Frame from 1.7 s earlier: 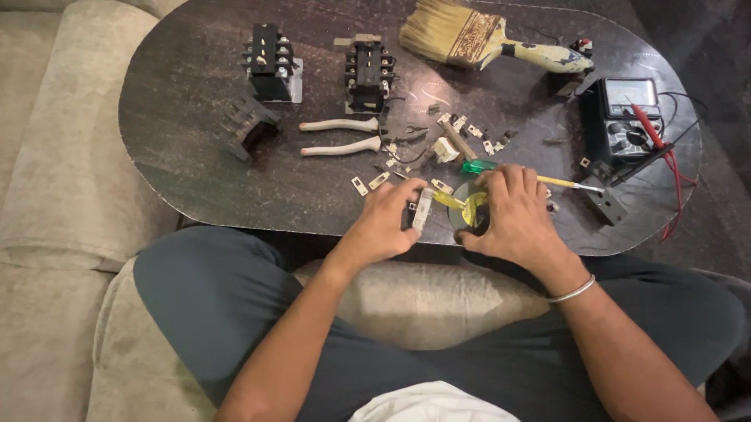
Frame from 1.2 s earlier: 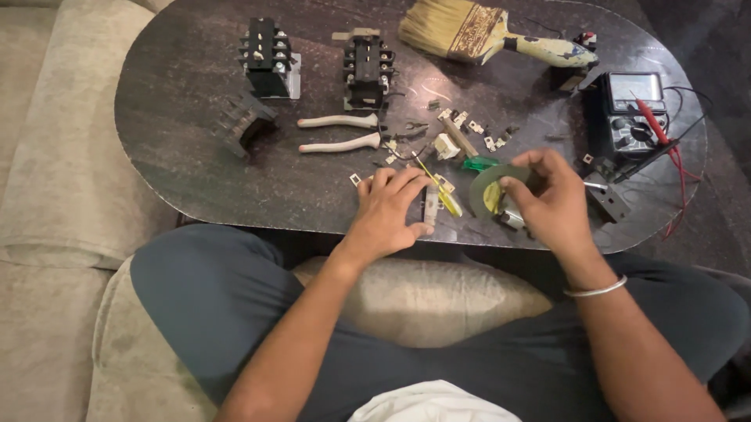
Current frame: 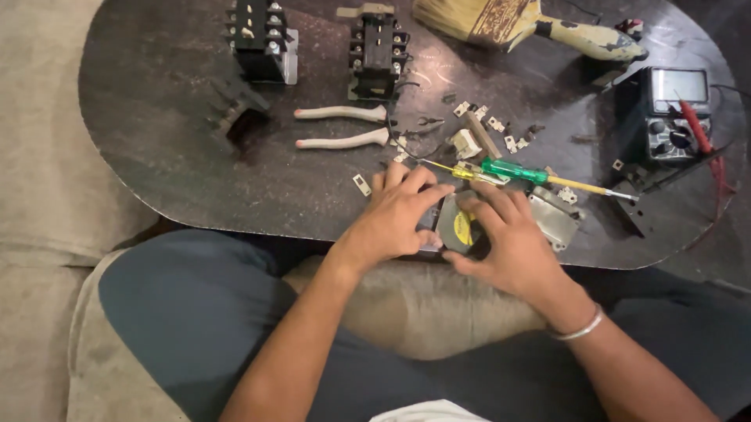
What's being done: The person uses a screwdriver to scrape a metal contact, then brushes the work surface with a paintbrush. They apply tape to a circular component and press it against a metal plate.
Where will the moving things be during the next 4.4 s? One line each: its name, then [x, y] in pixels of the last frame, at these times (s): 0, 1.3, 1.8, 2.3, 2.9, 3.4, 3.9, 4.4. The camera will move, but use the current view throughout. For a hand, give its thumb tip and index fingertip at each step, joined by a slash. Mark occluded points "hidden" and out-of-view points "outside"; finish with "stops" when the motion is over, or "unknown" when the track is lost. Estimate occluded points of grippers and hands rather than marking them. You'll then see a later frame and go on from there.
broken grey abrasive disc with yellow label: [458, 225] [463, 250] [458, 258] [456, 258] [514, 211] [526, 201] [524, 203] [488, 241]
small grey metal block: [434, 218] [445, 223] [446, 219] [444, 220] [451, 227] [449, 229] [436, 215] [438, 217]
left hand: [438, 246]/[452, 191] [431, 252]/[456, 199] [430, 249]/[456, 197] [429, 247]/[453, 196] [446, 244]/[442, 203] [441, 242]/[444, 212] [463, 230]/[451, 191] [464, 209]/[466, 213]
right hand: [453, 257]/[463, 203] [471, 288]/[470, 244] [465, 299]/[456, 249] [466, 298]/[463, 255] [542, 220]/[496, 187] [581, 179]/[496, 188] [579, 181]/[497, 176] [487, 222]/[480, 232]

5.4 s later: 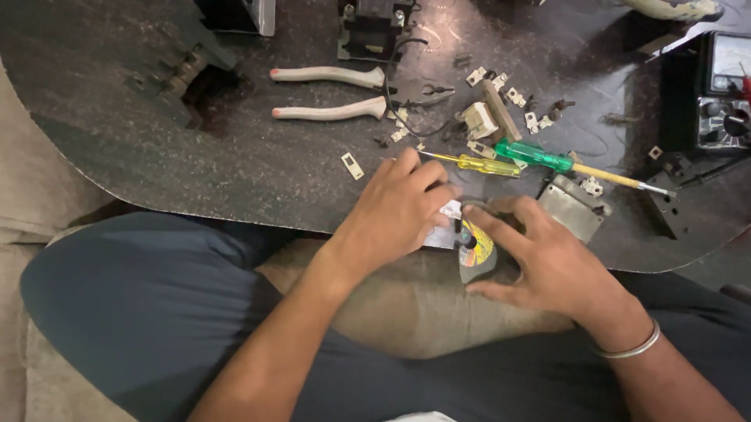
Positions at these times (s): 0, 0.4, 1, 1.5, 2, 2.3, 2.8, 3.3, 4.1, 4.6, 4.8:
broken grey abrasive disc with yellow label: [478, 245] [478, 245] [480, 246] [488, 231] [484, 237] [471, 248] [481, 225] [476, 222] [531, 174] [513, 173] [501, 184]
small grey metal block: [451, 211] [452, 209] [456, 202] [458, 204] [456, 201] [459, 196] [453, 197] [451, 196] [455, 170] [453, 155] [453, 159]
left hand: [443, 226]/[457, 193] [444, 220]/[450, 200] [450, 217]/[453, 195] [450, 217]/[453, 199] [449, 214]/[454, 194] [447, 212]/[451, 188] [450, 215]/[452, 189] [446, 212]/[447, 192] [460, 183]/[456, 156] [448, 176]/[443, 159] [449, 179]/[431, 154]
right hand: [474, 293]/[468, 211] [473, 289]/[474, 214] [472, 288]/[475, 213] [479, 271]/[488, 196] [474, 277]/[482, 204] [465, 290]/[464, 219] [467, 268]/[482, 197] [468, 263]/[478, 191] [516, 217]/[540, 151] [525, 203]/[545, 120] [509, 178]/[509, 145]

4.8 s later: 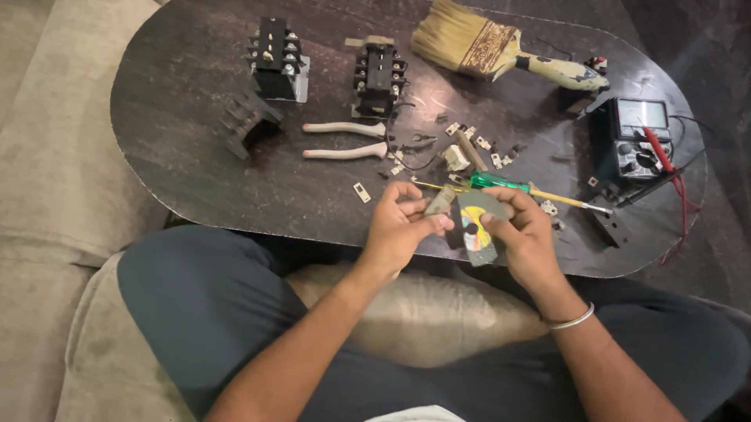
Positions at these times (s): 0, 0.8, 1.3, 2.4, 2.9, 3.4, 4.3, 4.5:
broken grey abrasive disc with yellow label: [480, 223] [476, 206] [469, 212] [480, 208] [477, 212] [477, 210] [506, 218] [478, 218]
small grey metal block: [440, 203] [450, 214] [443, 212] [451, 204] [451, 204] [454, 203] [451, 205] [448, 218]
left hand: [438, 219]/[423, 200] [448, 216]/[459, 206] [444, 213]/[455, 206] [446, 211]/[457, 203] [450, 207]/[460, 202] [450, 206]/[461, 198] [445, 207]/[454, 202] [465, 230]/[464, 217]
right hand: [485, 217]/[483, 192] [483, 198]/[485, 172] [479, 210]/[475, 186] [494, 204]/[494, 185] [493, 205]/[495, 190] [494, 204]/[495, 186] [518, 197]/[498, 190] [482, 213]/[498, 192]

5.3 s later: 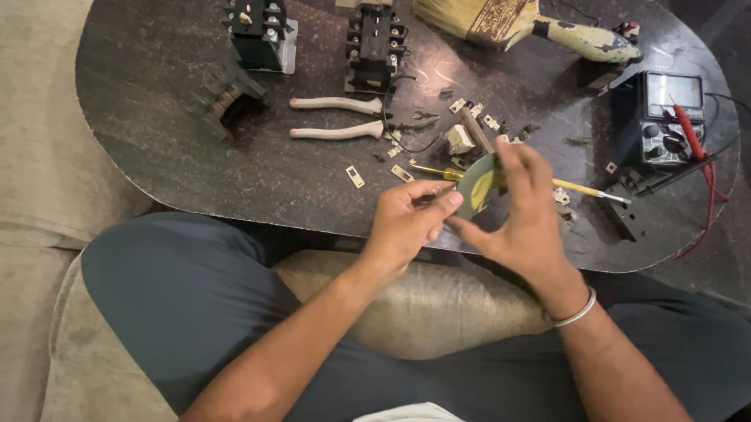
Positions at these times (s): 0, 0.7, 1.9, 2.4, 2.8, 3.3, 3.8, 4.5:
broken grey abrasive disc with yellow label: [478, 188] [472, 212] [478, 209] [461, 225] [478, 211] [478, 209] [476, 211] [459, 228]
left hand: [457, 199]/[460, 188] [441, 194]/[455, 188] [444, 190]/[456, 187] [443, 182]/[455, 184] [445, 182]/[457, 184] [439, 180]/[453, 180] stops
right hand: [456, 220]/[502, 139] [459, 245]/[474, 180] [463, 242]/[483, 183] [456, 260]/[459, 200] [464, 241]/[481, 179] [464, 239]/[485, 176] [459, 244]/[483, 180] [444, 262]/[458, 208]

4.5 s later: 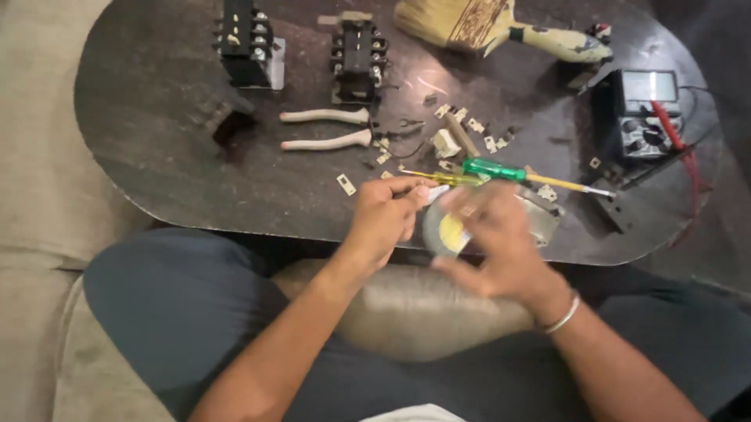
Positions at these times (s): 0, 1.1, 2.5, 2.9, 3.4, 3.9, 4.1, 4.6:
broken grey abrasive disc with yellow label: [447, 230] [460, 215] [457, 214] [437, 237] [445, 230] [439, 232] [447, 229] [445, 221]
right hand: [435, 263]/[444, 210] [448, 249]/[462, 184] [437, 246]/[462, 180] [427, 270]/[430, 212] [433, 261]/[444, 199] [431, 263]/[437, 206] [437, 260]/[445, 203] [434, 248]/[449, 192]

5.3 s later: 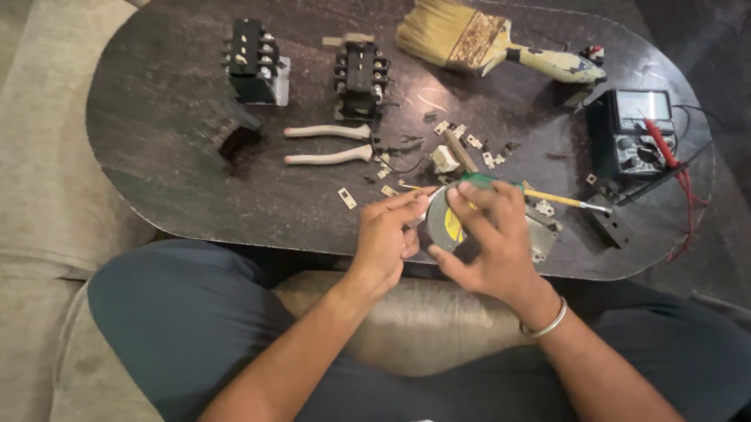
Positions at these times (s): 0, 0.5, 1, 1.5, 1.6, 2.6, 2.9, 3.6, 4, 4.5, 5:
broken grey abrasive disc with yellow label: [447, 220] [444, 224] [446, 222] [441, 226] [429, 238] [460, 212] [447, 232] [464, 216] [464, 214] [460, 218] [451, 225]
small grey metal block: [429, 202] [428, 200] [428, 199] [426, 201] [431, 197] [440, 206] [445, 195] [442, 221] [443, 205] [440, 198] [443, 193]
left hand: [420, 201]/[433, 193] [418, 201]/[434, 194] [419, 200]/[433, 192] [419, 199]/[433, 193] [418, 199]/[433, 193] [432, 226]/[447, 185] [416, 220]/[442, 186] [430, 233]/[441, 204] [421, 229]/[439, 194] [420, 216]/[434, 188] [419, 212]/[432, 190]
right hand: [435, 249]/[453, 193] [432, 255]/[444, 198] [433, 252]/[447, 194] [428, 257]/[441, 198] [419, 270]/[425, 214] [445, 249]/[467, 186] [430, 272]/[445, 210] [455, 258]/[467, 189] [449, 252]/[464, 186] [445, 257]/[456, 193] [440, 266]/[449, 202]

